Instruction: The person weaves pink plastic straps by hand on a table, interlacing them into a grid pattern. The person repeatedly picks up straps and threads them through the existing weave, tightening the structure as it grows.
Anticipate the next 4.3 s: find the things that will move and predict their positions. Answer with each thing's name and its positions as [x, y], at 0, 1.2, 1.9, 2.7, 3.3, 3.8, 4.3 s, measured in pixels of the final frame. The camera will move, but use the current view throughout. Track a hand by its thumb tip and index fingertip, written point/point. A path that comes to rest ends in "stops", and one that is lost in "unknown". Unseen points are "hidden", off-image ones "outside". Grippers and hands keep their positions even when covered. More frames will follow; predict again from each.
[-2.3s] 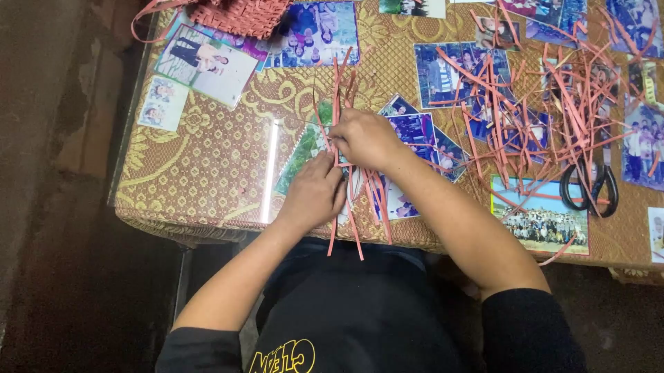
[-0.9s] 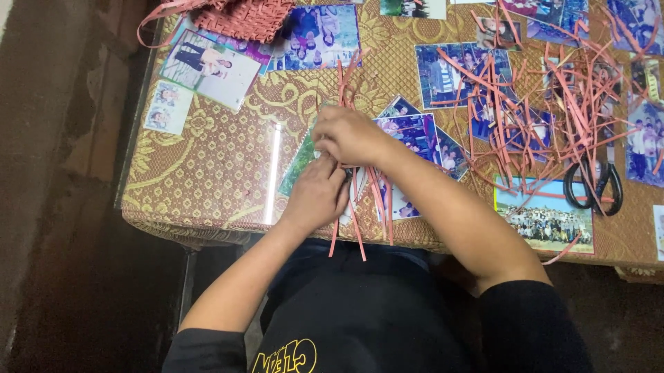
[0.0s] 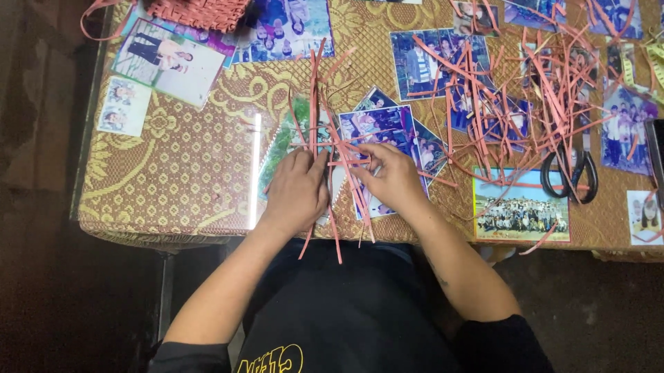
left hand: [323, 180]/[326, 153] [328, 183]/[342, 167] [333, 183]/[344, 165] [334, 180]/[341, 164] [337, 181]/[342, 165] [334, 178]/[339, 160] [330, 177]/[334, 151]
right hand: [355, 172]/[358, 147] [373, 161]/[372, 152] [390, 148]/[390, 143] [366, 184]/[360, 177] [338, 181]/[346, 138] [343, 177]/[347, 141] [345, 171]/[353, 151]

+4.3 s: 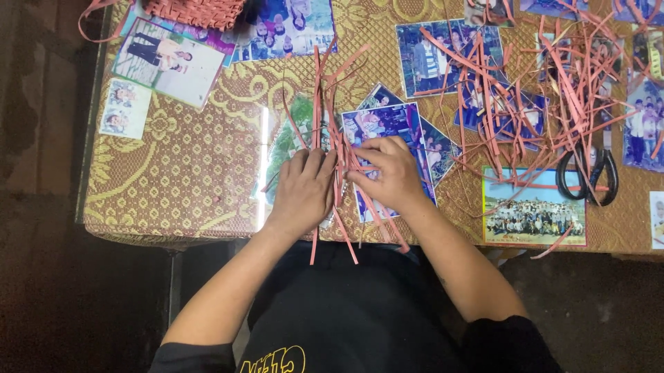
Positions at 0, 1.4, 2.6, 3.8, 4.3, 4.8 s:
left hand: [331, 179]/[334, 153] [318, 178]/[309, 151] [286, 152]/[285, 151] [297, 161]/[291, 167] [298, 167]/[302, 157] [315, 191]/[312, 165]
right hand: [347, 172]/[354, 152] [349, 164]/[350, 166] [350, 165]/[354, 169] [349, 164]/[360, 170] [347, 166]/[357, 168] [345, 167]/[353, 166]

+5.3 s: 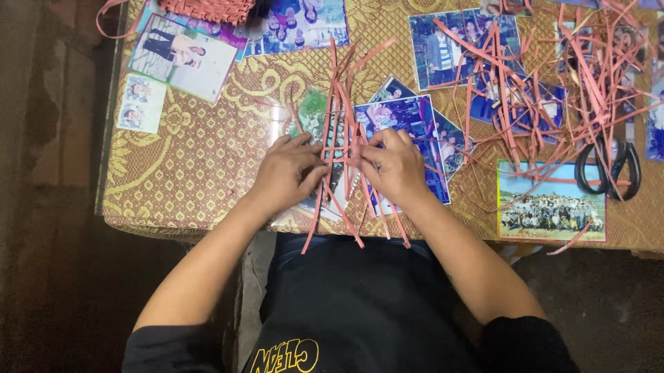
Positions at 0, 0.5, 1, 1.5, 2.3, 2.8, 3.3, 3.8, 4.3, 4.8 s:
left hand: [329, 170]/[325, 165] [326, 174]/[313, 147] [331, 179]/[323, 142] [339, 182]/[335, 152] [349, 176]/[349, 159] [351, 176]/[351, 159] [352, 176]/[356, 160] [356, 178]/[357, 159] stops
right hand: [352, 159]/[356, 155] [354, 159]/[361, 160] [357, 159]/[362, 159] [357, 159]/[363, 159] [354, 162]/[361, 153] [359, 168]/[359, 156] [371, 166]/[369, 165] [376, 165]/[369, 156] [373, 170]/[370, 168] [371, 175]/[372, 166]

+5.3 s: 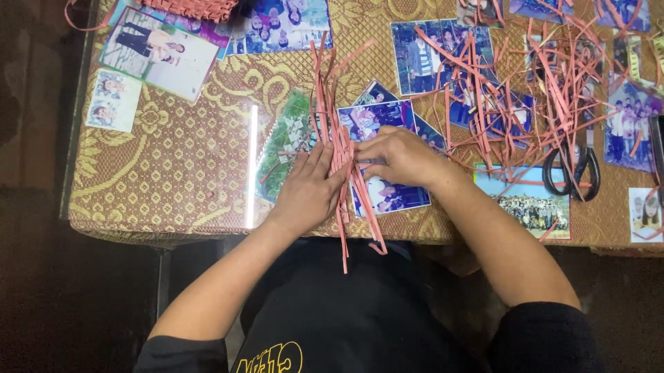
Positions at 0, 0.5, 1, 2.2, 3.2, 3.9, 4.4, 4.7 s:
right hand: [364, 176]/[354, 159] [355, 174]/[351, 161] [344, 181]/[348, 156] [378, 147]/[376, 148] [372, 145]/[372, 148] [355, 157]/[355, 163] [358, 161]/[354, 161] [359, 160]/[352, 152]

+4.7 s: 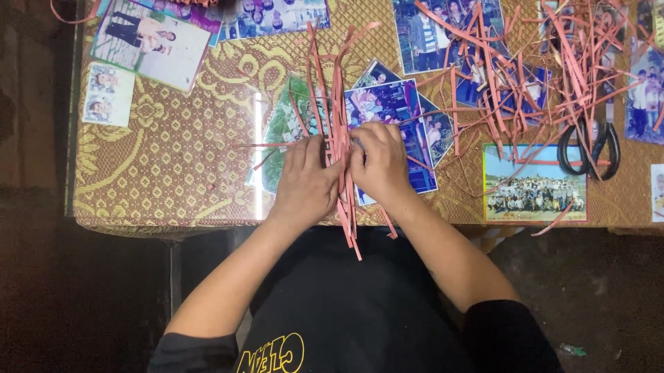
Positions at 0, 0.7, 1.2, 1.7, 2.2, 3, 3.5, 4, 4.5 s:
left hand: [338, 173]/[347, 156] [338, 174]/[344, 162] [339, 176]/[337, 168] [338, 175]/[340, 166] [338, 175]/[340, 165] [336, 175]/[348, 158] stops
right hand: [359, 146]/[352, 137] [354, 138]/[350, 137] [318, 125]/[304, 123] [305, 113]/[312, 119] [354, 139]/[350, 133] [356, 147]/[355, 127] [359, 150]/[352, 142] [374, 141]/[381, 141] [368, 134]/[376, 140]

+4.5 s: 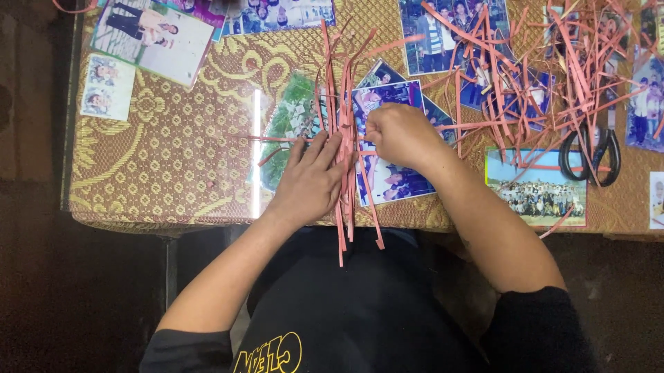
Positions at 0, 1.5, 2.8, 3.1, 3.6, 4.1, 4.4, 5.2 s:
bunch of loose pink straps: [582, 68] [582, 68] [582, 68] [582, 68] [582, 68] [560, 38] [632, 46] [565, 64]
left hand: [342, 177]/[353, 157] [343, 173]/[345, 124] [363, 175]/[360, 152] [362, 179]/[360, 151] stops
right hand: [372, 134]/[380, 140] [358, 152]/[357, 143] [361, 152]/[355, 153] [360, 152]/[355, 151] [478, 78]/[476, 64] [558, 35]/[555, 34] outside [505, 12]/outside

